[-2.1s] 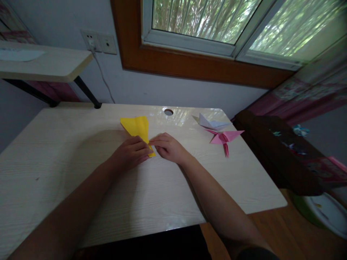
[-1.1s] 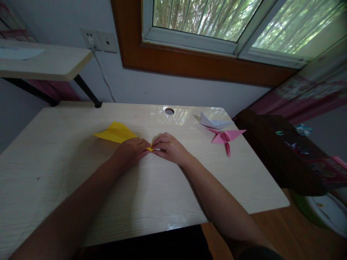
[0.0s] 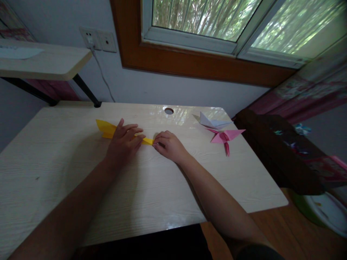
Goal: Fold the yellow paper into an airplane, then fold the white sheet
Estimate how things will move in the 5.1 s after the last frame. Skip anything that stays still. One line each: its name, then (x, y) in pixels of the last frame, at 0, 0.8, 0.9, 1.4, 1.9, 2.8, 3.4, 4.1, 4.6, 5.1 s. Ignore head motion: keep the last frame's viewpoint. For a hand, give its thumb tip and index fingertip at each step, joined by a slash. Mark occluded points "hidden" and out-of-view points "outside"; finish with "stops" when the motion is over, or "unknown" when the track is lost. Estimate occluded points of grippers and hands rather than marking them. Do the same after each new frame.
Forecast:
yellow paper airplane: (111, 131) (115, 132) (115, 132) (116, 132) (125, 128) (134, 128) (137, 131) (143, 131) (145, 131) (145, 134)
left hand: (140, 140)/(145, 137) (140, 143)/(146, 140) (141, 143)/(146, 140) (142, 142)/(147, 138) (146, 148)/(154, 143) (141, 142)/(140, 131) (130, 136)/(123, 126) (128, 134)/(127, 131) (129, 134)/(127, 125) (133, 136)/(128, 121)
right hand: (154, 145)/(153, 146) (156, 143)/(154, 143) (156, 143)/(154, 143) (156, 143)/(154, 143) (156, 142)/(155, 142) (150, 150)/(150, 148) (158, 147)/(156, 144) (168, 142)/(167, 140) (172, 140)/(171, 138) (165, 140)/(167, 139)

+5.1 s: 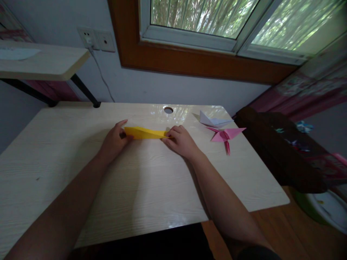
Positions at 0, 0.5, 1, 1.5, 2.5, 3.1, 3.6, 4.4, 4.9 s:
yellow paper airplane: (144, 134) (145, 135) (145, 135) (148, 138) (136, 134) (148, 138) (150, 139) (144, 136) (148, 132)
left hand: (132, 136)/(127, 121) (133, 135)/(129, 125) (131, 134)/(132, 129) (143, 141)/(147, 133) (149, 151)/(152, 140) (144, 145)/(150, 141) (146, 148)/(150, 144) (143, 149)/(144, 147) (140, 143)/(142, 138)
right hand: (164, 139)/(166, 139) (164, 136)/(166, 138) (164, 135)/(166, 137) (158, 138)/(158, 139) (160, 138)/(159, 137) (159, 138)/(158, 137) (158, 138)/(160, 137) (160, 137)/(163, 135) (165, 134)/(168, 133)

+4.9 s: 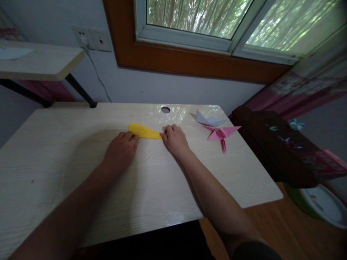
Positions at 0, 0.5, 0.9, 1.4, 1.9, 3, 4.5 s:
yellow paper airplane: (145, 132) (145, 132) (137, 134) (139, 136) (143, 135) (145, 131) (146, 133)
left hand: (137, 143)/(139, 138) (135, 139)/(136, 134) (148, 150)/(151, 140) (151, 159)/(147, 143) (139, 151)/(133, 139) (144, 147)/(142, 134) (141, 141)/(136, 127)
right hand: (162, 134)/(166, 132) (162, 134)/(166, 132) (156, 138)/(160, 136) (156, 136)/(161, 135) (159, 135)/(165, 132) (163, 133)/(165, 136) (152, 146)/(148, 142)

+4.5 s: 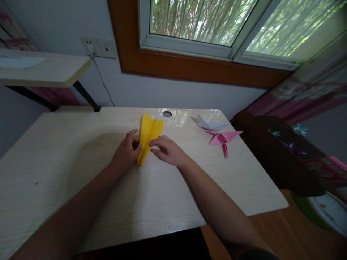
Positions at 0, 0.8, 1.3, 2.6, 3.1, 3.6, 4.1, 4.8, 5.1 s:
yellow paper airplane: (147, 136) (154, 142) (155, 139) (152, 135) (151, 140) (149, 142) (151, 138) (151, 137) (151, 140)
left hand: (142, 145)/(138, 130) (148, 148)/(149, 149) (140, 143)/(141, 141) (131, 136)/(132, 133) (136, 140)/(137, 137) (142, 144)/(145, 145) (136, 140)/(137, 138) (134, 138)/(136, 137) (138, 141)/(141, 140)
right hand: (154, 150)/(149, 146) (158, 142)/(157, 141) (164, 138)/(164, 138) (168, 136)/(167, 131) (160, 141)/(159, 142) (154, 145)/(154, 145) (164, 140)/(163, 140) (165, 141)/(164, 135) (161, 142)/(160, 143)

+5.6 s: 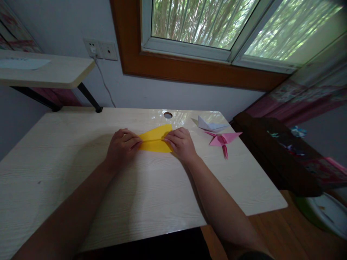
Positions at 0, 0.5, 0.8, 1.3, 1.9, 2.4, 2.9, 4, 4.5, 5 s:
yellow paper airplane: (153, 140) (157, 137) (157, 135) (155, 133) (156, 129) (154, 128) (160, 130) (146, 127) (145, 135) (144, 131)
left hand: (140, 142)/(142, 142) (137, 139)/(137, 138) (136, 138)/(137, 136) (132, 134)/(131, 133) (131, 134)/(130, 133) (136, 136)/(135, 136) (145, 147)/(147, 146) (129, 134)/(123, 125) (130, 133)/(128, 133) (122, 129)/(121, 130)
right hand: (165, 140)/(164, 139) (173, 135)/(171, 136) (176, 133)/(173, 134) (177, 132)/(175, 132) (184, 128)/(182, 129) (171, 136)/(168, 133) (157, 146)/(151, 139) (165, 139)/(162, 140) (166, 139)/(165, 138) (173, 134)/(174, 133)

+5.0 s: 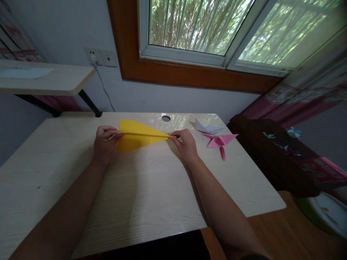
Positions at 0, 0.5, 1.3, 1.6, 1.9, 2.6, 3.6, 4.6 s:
yellow paper airplane: (142, 135) (143, 136) (160, 137) (199, 140) (201, 148) (210, 148) (214, 154) (214, 154)
left hand: (121, 133)/(120, 134) (125, 134)/(125, 135) (131, 138)/(130, 128) (131, 138)/(133, 133) (131, 139)/(134, 135) (132, 139)/(134, 135) (135, 159)/(138, 143) (140, 183)/(141, 158)
right hand: (171, 137)/(172, 136) (170, 139)/(169, 137) (178, 145)/(177, 146) (207, 150)/(208, 151) (211, 156)/(212, 158) (216, 157)/(218, 162) (162, 173)/(157, 160) unknown

